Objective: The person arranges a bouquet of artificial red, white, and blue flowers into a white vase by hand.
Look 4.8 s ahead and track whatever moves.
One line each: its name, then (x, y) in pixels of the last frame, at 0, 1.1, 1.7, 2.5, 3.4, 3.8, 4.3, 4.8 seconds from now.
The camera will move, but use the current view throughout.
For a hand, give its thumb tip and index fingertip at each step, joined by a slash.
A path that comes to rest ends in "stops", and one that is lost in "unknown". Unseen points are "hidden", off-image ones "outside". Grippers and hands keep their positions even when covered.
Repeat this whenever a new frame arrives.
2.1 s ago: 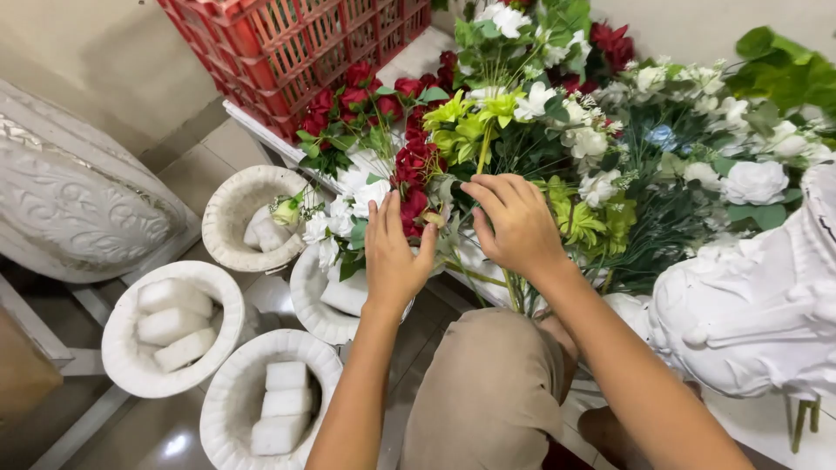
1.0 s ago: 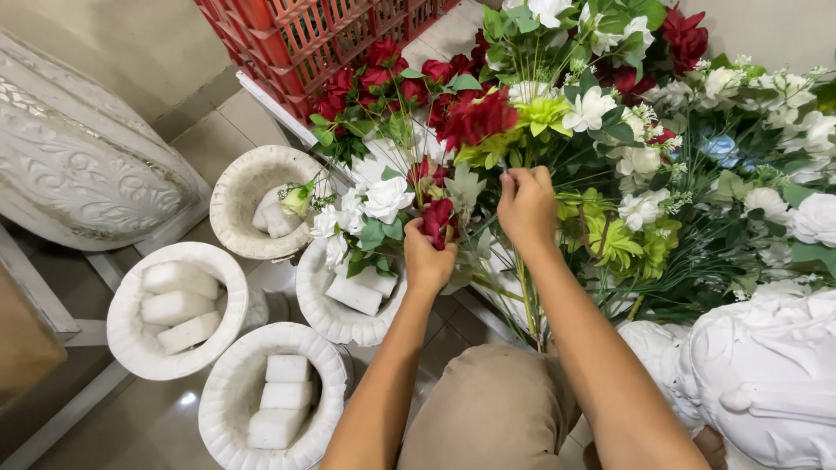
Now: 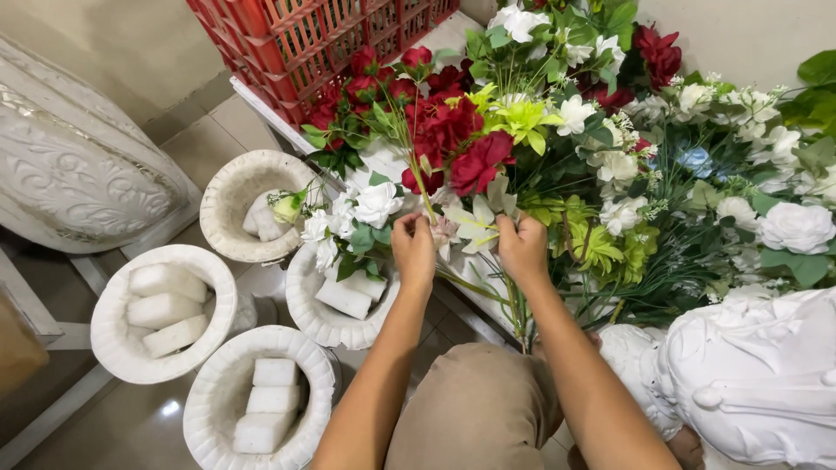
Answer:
bunch of red roses with green leaves: (381, 107) (326, 11) outside hidden hidden hidden hidden hidden
dark red peony bunch with pale leaves: (457, 146) (410, 179) stops
left hand: (424, 220)/(420, 217) (460, 205)/(469, 207) (550, 217)/(570, 188) outside outside outside outside outside
right hand: (504, 222)/(498, 238) (494, 215)/(498, 169) (552, 178)/(548, 160) outside outside outside outside outside

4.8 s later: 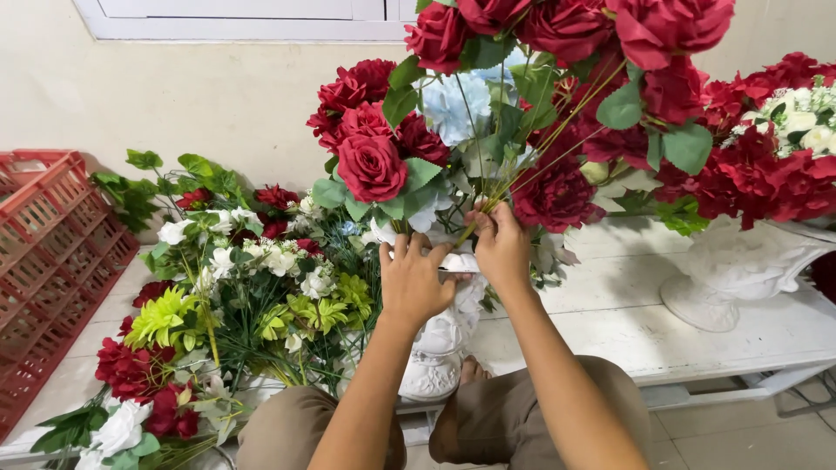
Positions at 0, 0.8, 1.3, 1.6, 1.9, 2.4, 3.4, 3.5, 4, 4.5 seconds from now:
bunch of red roses with green leaves: (555, 81) (561, 115) (547, 97) (523, 106) (508, 127) (526, 119) (511, 148) (505, 144) (488, 153) (496, 168)
left hand: (457, 275)/(447, 248) (450, 269)/(439, 251) (458, 272)/(448, 252) (451, 270)/(442, 251) (444, 273)/(437, 256) (454, 275)/(444, 256) (453, 276)/(443, 256) (454, 277)/(444, 258) (449, 278)/(436, 263) (454, 284)/(440, 265)
right hand: (483, 209)/(479, 214) (466, 232)/(471, 236) (471, 206)/(476, 205) (466, 214)/(469, 214) (451, 227)/(456, 227) (466, 217)/(471, 220) (457, 235)/(469, 245) (463, 226)/(473, 238) (456, 233)/(466, 250) (459, 238)/(476, 257)

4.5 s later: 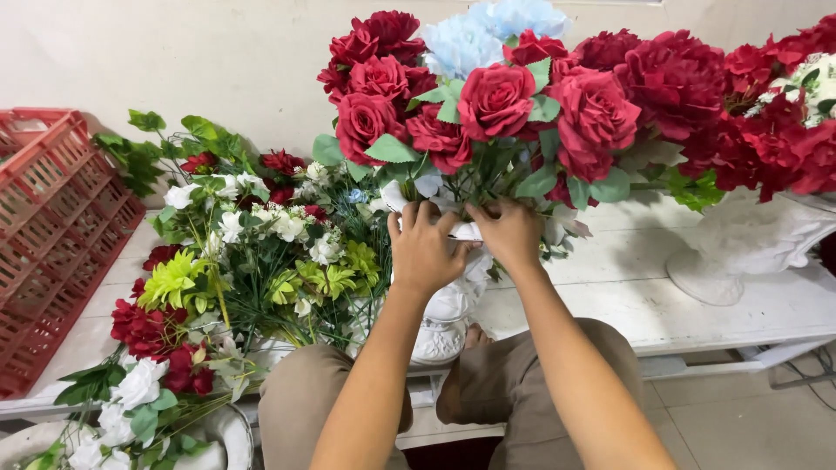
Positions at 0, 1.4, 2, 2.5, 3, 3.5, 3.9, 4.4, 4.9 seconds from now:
bunch of red roses with green leaves: (516, 127) (486, 110) stops
white ornate pedestal vase with red and blue flowers: (447, 285) (456, 267) (463, 268) (461, 265) stops
left hand: (466, 246)/(453, 227) (463, 243)/(465, 209) (468, 232)/(470, 207) (468, 234)/(463, 203) (466, 231)/(461, 200) (464, 229)/(455, 200) (466, 231)/(459, 202) stops
right hand: (472, 201)/(488, 220) (477, 226)/(468, 204) (484, 230)/(482, 211) (505, 172)/(495, 180) (534, 179)/(500, 177) (539, 203)/(515, 208) (527, 197)/(510, 190) (504, 179)/(510, 165) (503, 158)/(485, 162)

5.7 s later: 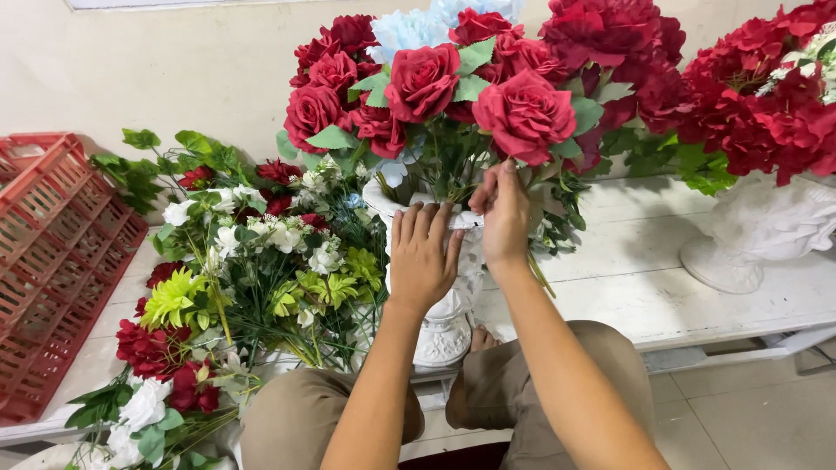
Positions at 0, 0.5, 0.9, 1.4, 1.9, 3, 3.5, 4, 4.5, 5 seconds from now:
bunch of red roses with green leaves: (460, 104) (463, 104) (464, 104) (478, 108) (478, 108) (456, 131) (506, 96) stops
left hand: (461, 232)/(448, 204) (463, 234)/(451, 205) (463, 238)/(450, 208) (465, 248)/(455, 220) (468, 244)/(455, 219) (452, 245)/(445, 219) (454, 243)/(448, 212) (448, 228)/(430, 202) (451, 230)/(438, 205) (452, 233)/(454, 204)
right hand: (512, 166)/(488, 188) (506, 180)/(480, 196) (496, 196)/(508, 180) (455, 168)/(453, 154) (456, 154)/(437, 179) (451, 214)/(437, 236) (463, 217)/(464, 211) (469, 224)/(473, 215) (483, 225)/(488, 214) (470, 237)/(467, 203)

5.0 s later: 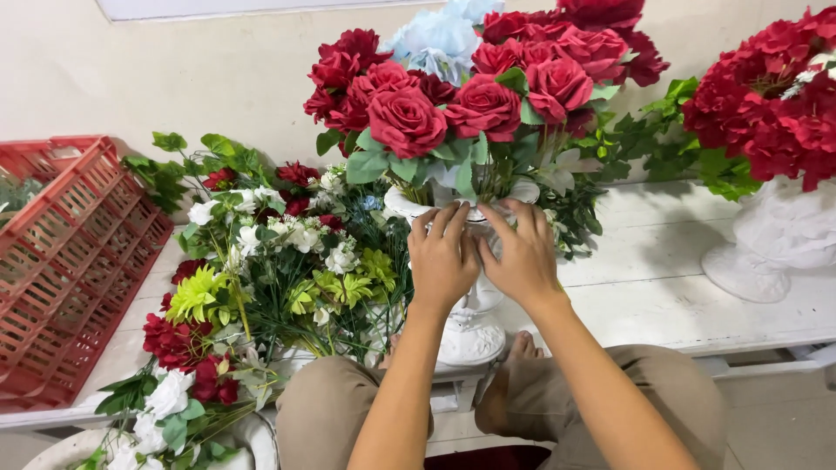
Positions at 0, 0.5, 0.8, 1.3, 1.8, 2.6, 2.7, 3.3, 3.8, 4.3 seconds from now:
bunch of red roses with green leaves: (538, 86) (538, 86) (538, 86) (538, 86) (538, 86) (538, 86) (538, 86) (534, 124) (525, 125) (511, 121)
white ornate pedestal vase with red and blue flowers: (473, 264) (472, 268) (482, 269) (483, 269) (484, 274) (457, 271) (458, 272) (462, 272) (457, 271) (456, 269)
left hand: (465, 234)/(468, 206) (442, 230)/(433, 207) (458, 230)/(465, 213) (465, 236)/(466, 211) (476, 247)/(467, 214) (449, 241)/(435, 215) (457, 242)/(442, 213) (463, 231)/(453, 210) (462, 236)/(450, 215) (442, 232)/(437, 214)
right hand: (484, 239)/(481, 205) (499, 225)/(506, 206) (513, 224)/(519, 199) (485, 234)/(478, 211) (502, 242)/(502, 206) (469, 246)/(474, 217) (468, 246)/(472, 217) (478, 200)/(475, 195) (470, 197)/(459, 210) (477, 201)/(465, 185)

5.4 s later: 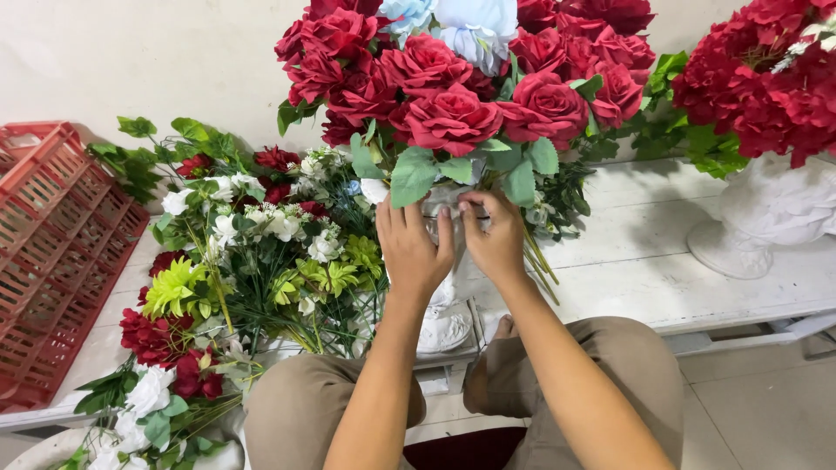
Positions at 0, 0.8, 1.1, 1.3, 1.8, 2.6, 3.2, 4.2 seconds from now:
bunch of red roses with green leaves: (507, 99) (506, 101) (509, 102) (513, 106) (508, 108) (509, 108) (503, 115) (486, 105)
left hand: (444, 213)/(425, 199) (441, 217)/(428, 191) (441, 220)/(429, 192) (442, 220)/(429, 195) (444, 218)/(424, 187) (437, 218)/(434, 209) (437, 215)/(433, 206) (416, 213)/(420, 208)
right hand: (464, 203)/(461, 200) (446, 174)/(443, 171) (445, 173)/(437, 154) (440, 170)/(434, 152) (443, 172)/(447, 157) (519, 177)/(515, 165) (513, 171)/(516, 155) (443, 244)/(446, 205)

